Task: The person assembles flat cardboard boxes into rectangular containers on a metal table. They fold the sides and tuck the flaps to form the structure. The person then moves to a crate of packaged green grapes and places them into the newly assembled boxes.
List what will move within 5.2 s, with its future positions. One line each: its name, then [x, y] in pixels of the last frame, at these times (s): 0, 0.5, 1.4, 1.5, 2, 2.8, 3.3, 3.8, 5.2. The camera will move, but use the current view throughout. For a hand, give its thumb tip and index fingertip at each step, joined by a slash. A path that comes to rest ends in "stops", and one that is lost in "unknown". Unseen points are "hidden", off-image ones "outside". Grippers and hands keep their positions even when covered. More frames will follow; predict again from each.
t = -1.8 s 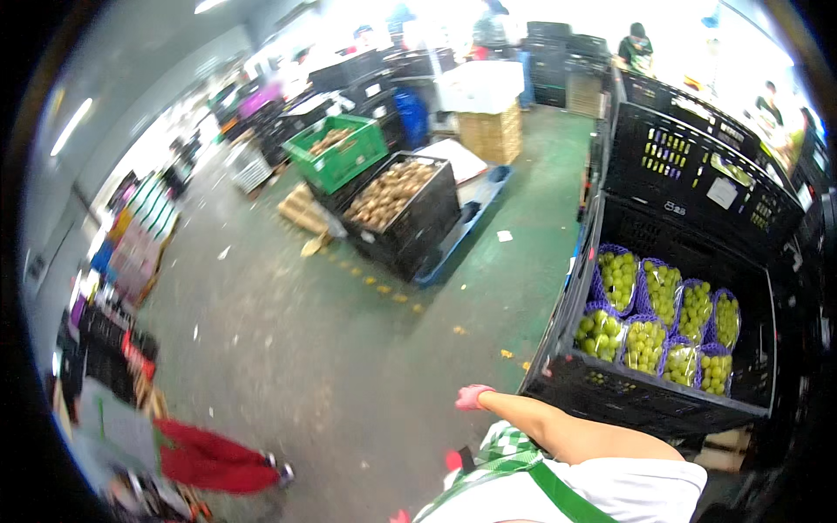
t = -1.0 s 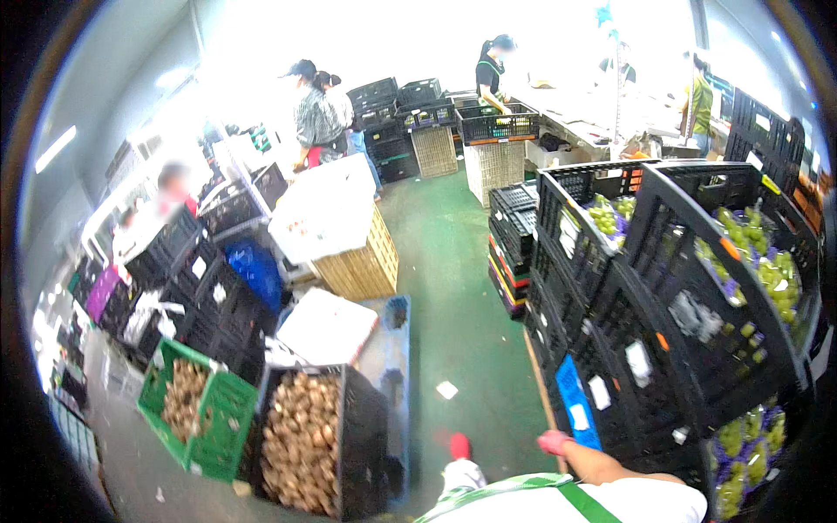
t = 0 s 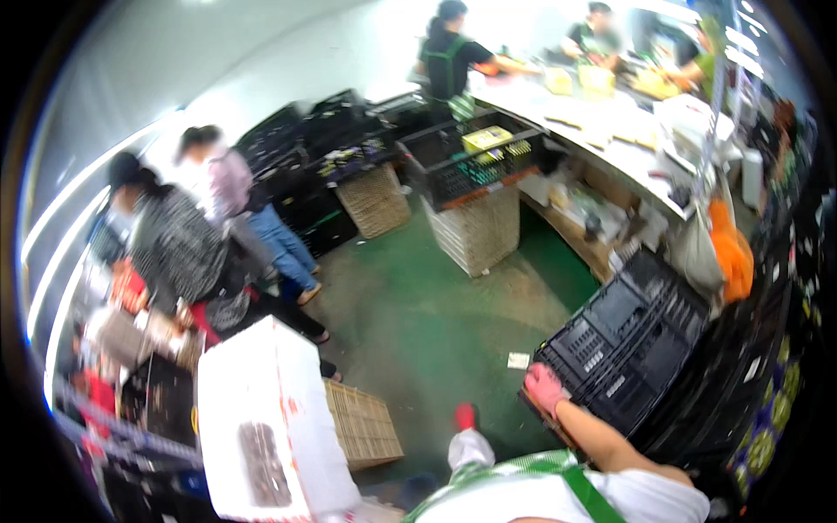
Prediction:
left hand: [416, 493]/[415, 499] [393, 292]/[393, 296] [543, 145]/[546, 146] [552, 135]/[553, 132] [558, 123]/[544, 123] [580, 127]/[577, 124] [576, 131]/[561, 123] [593, 126]/[597, 121] [579, 139]/[592, 133]
right hand: [530, 378]/[533, 374] [545, 371]/[556, 374] [598, 173]/[604, 174] [616, 169]/[625, 172] [652, 150]/[666, 163] [637, 139]/[646, 137] [625, 134]/[639, 147] [615, 126]/[623, 121] [619, 153]/[609, 146]

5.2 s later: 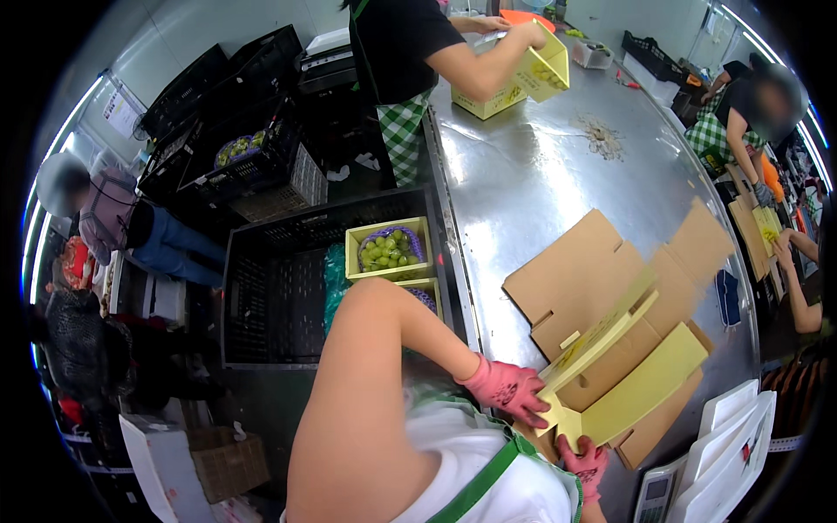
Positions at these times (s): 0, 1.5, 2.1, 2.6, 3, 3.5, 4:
yellow and brown cardboard box: [621, 360] [648, 353] [638, 348] [619, 353] [645, 353] [637, 362] [621, 364]
left hand: [519, 410]/[548, 423] [558, 381]/[568, 367] [547, 394]/[572, 333] [531, 408]/[538, 355] [553, 399]/[577, 338] [536, 418]/[559, 414] [531, 421]/[551, 417]
right hand: [569, 455]/[564, 439] [578, 407]/[594, 407] [559, 417]/[546, 385] [555, 420]/[535, 382] [551, 409]/[562, 376] [599, 421]/[594, 402] [587, 401]/[577, 387]

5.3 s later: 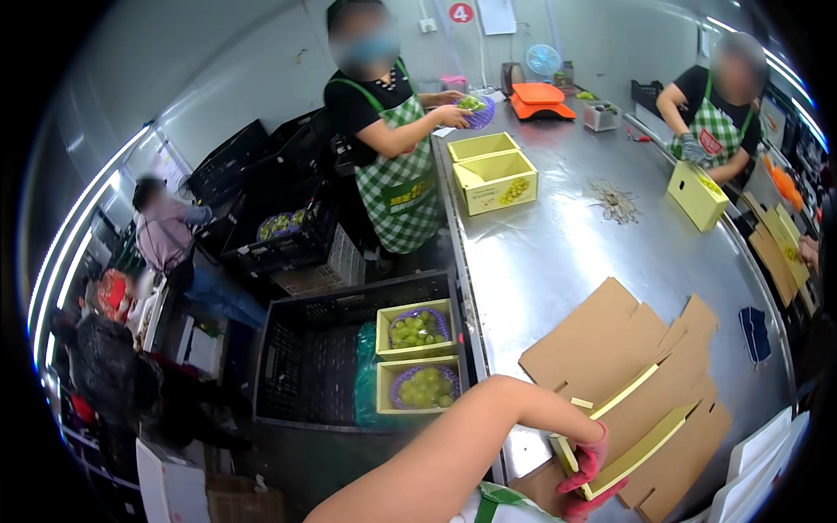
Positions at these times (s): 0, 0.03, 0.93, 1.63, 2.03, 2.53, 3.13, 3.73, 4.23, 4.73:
yellow and brown cardboard box: [625, 429] [625, 430] [653, 405] [653, 398] [605, 415] [607, 417] stops
left hand: [554, 487]/[561, 488] [557, 486]/[564, 487] [502, 385]/[502, 364] [378, 315]/[366, 297] [268, 373]/[259, 368] outside [239, 517]/[232, 521] [231, 484]/[225, 487] [225, 473]/[221, 475] [219, 468]/[216, 471]
right hand: [600, 478]/[610, 471] [600, 479]/[611, 471] [637, 493]/[642, 492] [645, 477]/[658, 477] [626, 433]/[655, 413] [513, 413]/[504, 395] [503, 465]/[499, 452] [494, 469]/[491, 455] stops

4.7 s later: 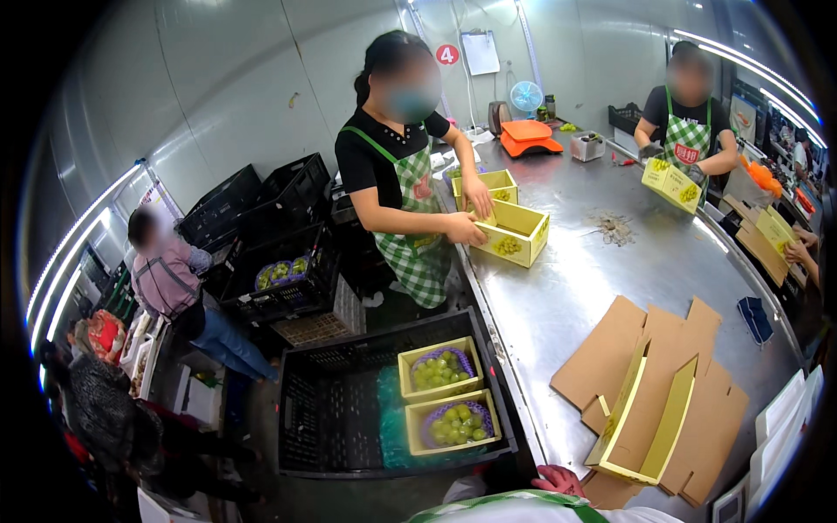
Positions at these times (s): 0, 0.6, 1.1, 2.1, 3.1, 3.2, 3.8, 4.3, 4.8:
yellow and brown cardboard box: [646, 416] [646, 416] [646, 416] [621, 454] [634, 441] [638, 439] [618, 458] [606, 459] [607, 457]
left hand: outside [335, 427]/[327, 416] [612, 395]/[599, 358] [641, 430]/[654, 417] [650, 409]/[647, 402] [644, 395]/[644, 387] [627, 427]/[641, 412] [639, 433]/[668, 407] [652, 435]/[673, 400]
right hand: [539, 496]/[532, 482] [533, 492]/[534, 477] [673, 434]/[701, 419] [651, 441]/[648, 427] [691, 411]/[675, 418] [686, 417]/[673, 423] [652, 444]/[660, 425] [652, 435]/[662, 416] [681, 429]/[662, 415]

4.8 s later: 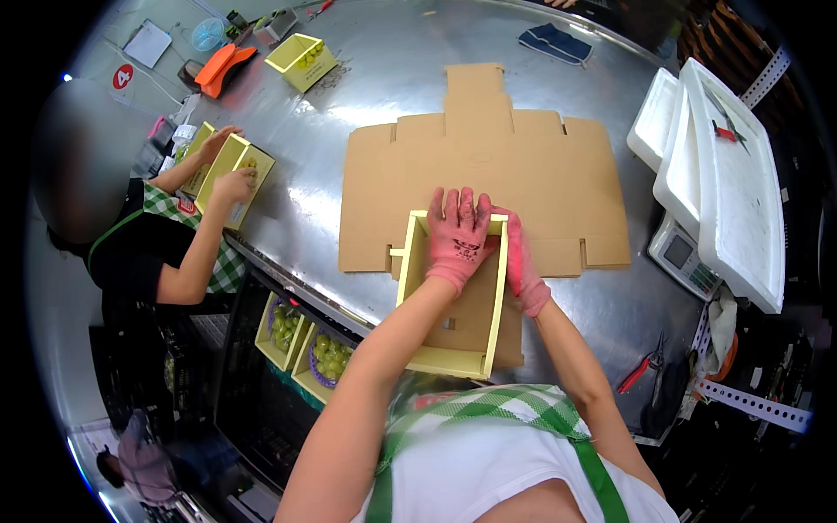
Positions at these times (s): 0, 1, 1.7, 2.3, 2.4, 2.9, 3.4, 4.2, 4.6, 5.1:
yellow and brown cardboard box: [451, 298] [461, 293] [468, 285] [466, 279] [468, 277] [467, 278] stops
left hand: [496, 234]/[483, 190] [488, 228]/[492, 199] [414, 201]/[447, 211] [412, 200]/[441, 205] [413, 199]/[439, 203] [340, 211]/[363, 188] [385, 205]/[397, 185] [384, 291]/[394, 264] [460, 338]/[443, 278] [480, 388]/[502, 342]
right hand: [516, 216]/[486, 211] [520, 214]/[498, 213] [449, 224]/[438, 181] [447, 211]/[432, 187] [444, 208]/[430, 182] [574, 177]/[558, 163] [524, 188]/[512, 180] [572, 290]/[569, 263] [548, 313]/[542, 286] [526, 326]/[517, 302]

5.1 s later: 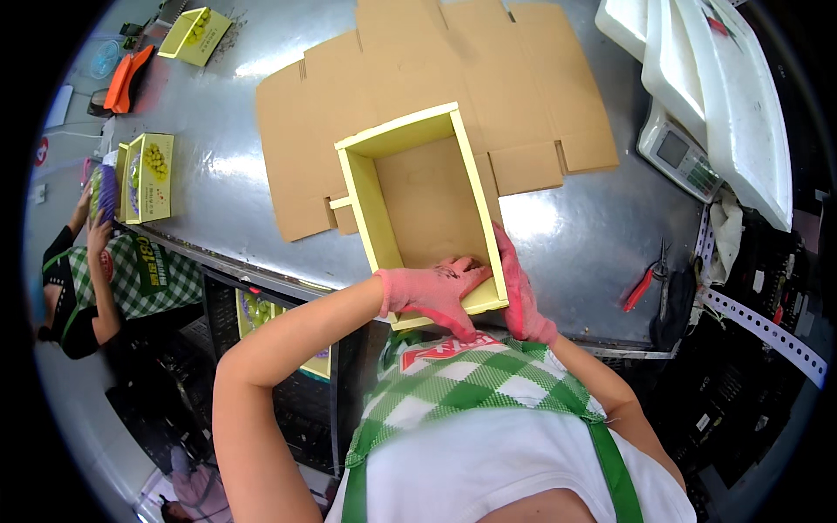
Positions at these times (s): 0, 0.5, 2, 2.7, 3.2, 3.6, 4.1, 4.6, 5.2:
yellow and brown cardboard box: [422, 218] [412, 219] [424, 212] [424, 212] [431, 213] [386, 159] [236, 24] stops
left hand: [470, 339]/[485, 276] [458, 346]/[486, 279] [432, 296]/[425, 215] [316, 191]/[324, 168] [391, 194]/[367, 166] [385, 233]/[357, 186] [245, 39]/[251, 48] [285, 172]/[261, 168] [258, 187]/[254, 166]
right hand: [509, 260]/[492, 228] [500, 254]/[475, 230] [561, 225]/[542, 199] [571, 130]/[562, 105] [506, 163]/[492, 140] [478, 242]/[482, 188] [476, 224]/[486, 193] [583, 141]/[602, 143] [586, 136]/[608, 130]

